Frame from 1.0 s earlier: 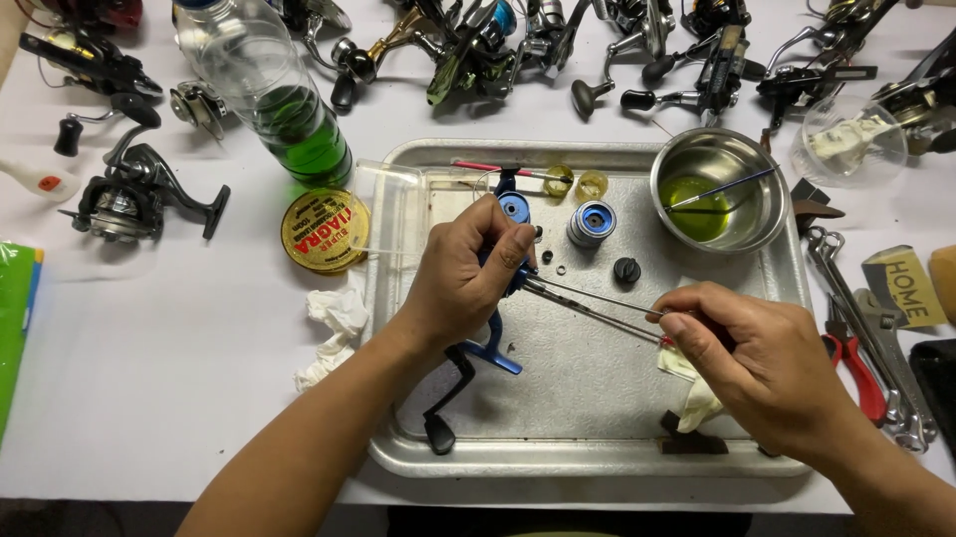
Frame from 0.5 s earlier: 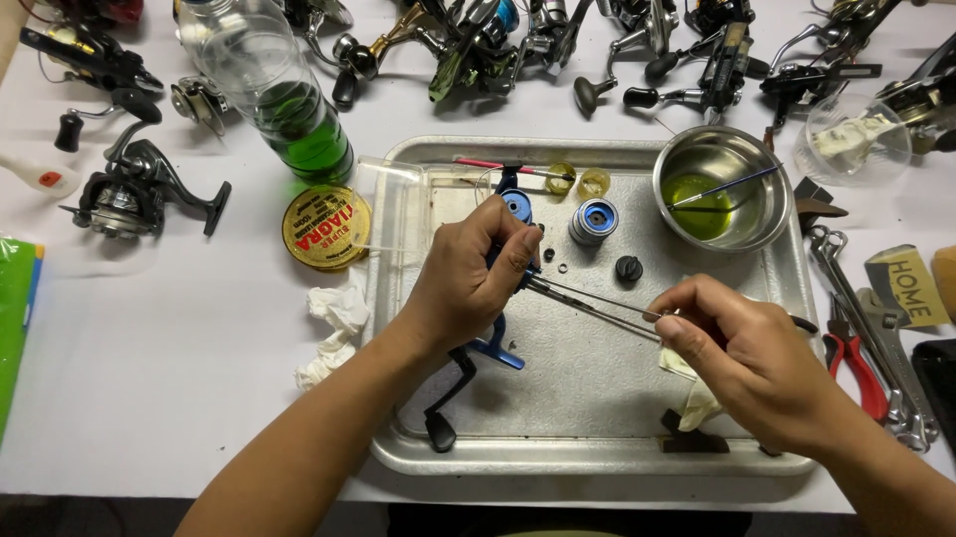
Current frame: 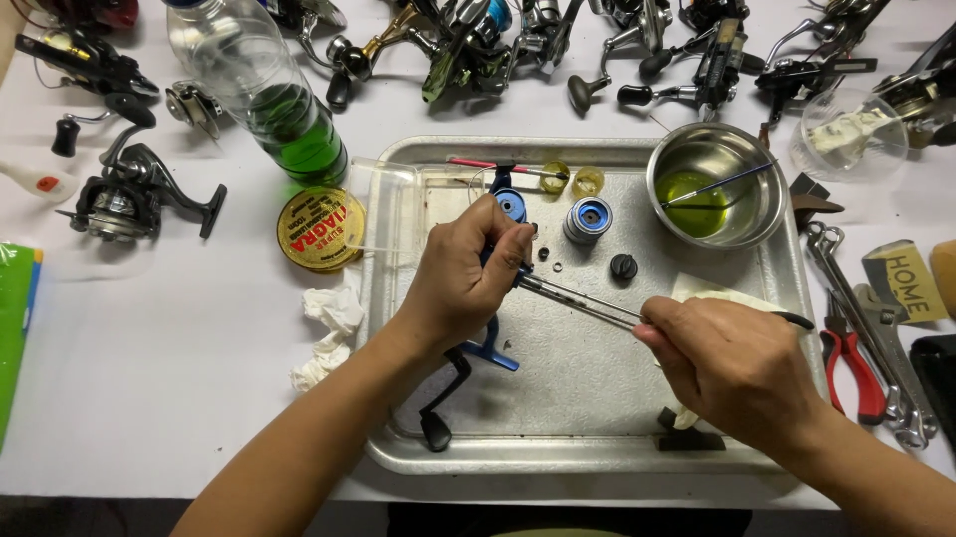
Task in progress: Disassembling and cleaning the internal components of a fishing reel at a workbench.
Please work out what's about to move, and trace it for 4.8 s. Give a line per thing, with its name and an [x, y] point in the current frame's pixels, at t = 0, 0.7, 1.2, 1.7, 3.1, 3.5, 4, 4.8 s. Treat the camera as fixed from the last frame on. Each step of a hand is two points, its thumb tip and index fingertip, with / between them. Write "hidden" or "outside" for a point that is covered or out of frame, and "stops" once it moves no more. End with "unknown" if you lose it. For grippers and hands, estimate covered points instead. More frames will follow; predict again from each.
blue fishing reel body: [499, 289] [489, 278] [489, 277] [492, 281] [545, 346] stops
short red-handled screwdriver: [645, 318] [640, 276] [637, 280] [643, 276] [683, 363] [691, 370] stops
left hand: [525, 232]/[513, 255] [508, 213]/[497, 243] [508, 211]/[497, 238] [518, 218]/[507, 243] [572, 374]/[563, 324] [574, 373]/[576, 310] [498, 243]/[523, 207] [290, 399]/[270, 376]
right hand: [641, 333]/[651, 319] [630, 286]/[658, 279] [632, 298]/[634, 278] [638, 287]/[657, 284] [690, 378]/[692, 357] [749, 367]/[743, 350] [781, 406]/[767, 391] [763, 386]/[749, 366]

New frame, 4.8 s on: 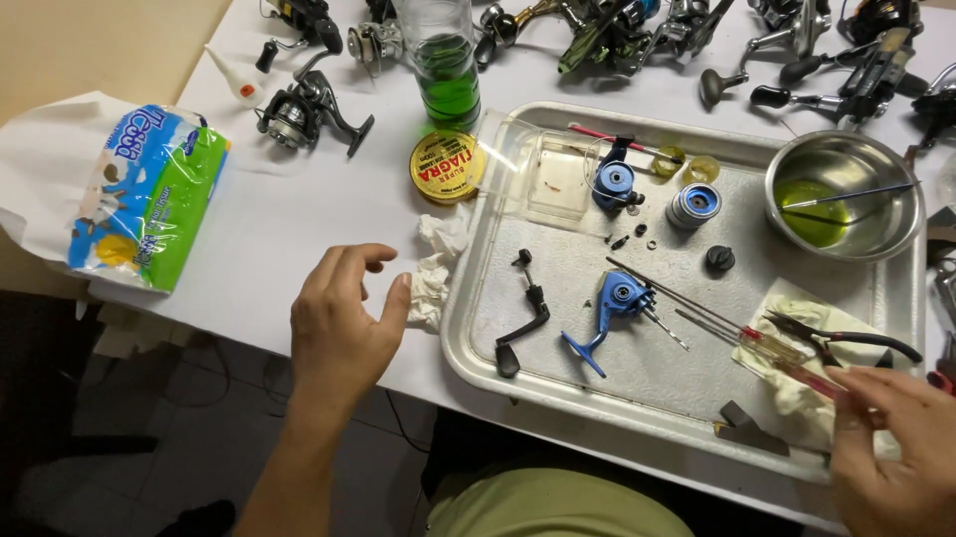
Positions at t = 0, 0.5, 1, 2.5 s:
crumpled white tissue: [429, 291] [446, 321] [654, 342] [408, 326]
left hand: [402, 282]/[390, 261] [434, 326]/[421, 310] [627, 357]/[645, 355] [420, 335]/[403, 298]
right hand: [843, 387]/[832, 366] [809, 393]/[806, 391] [636, 411]/[620, 349] outside/[950, 431]

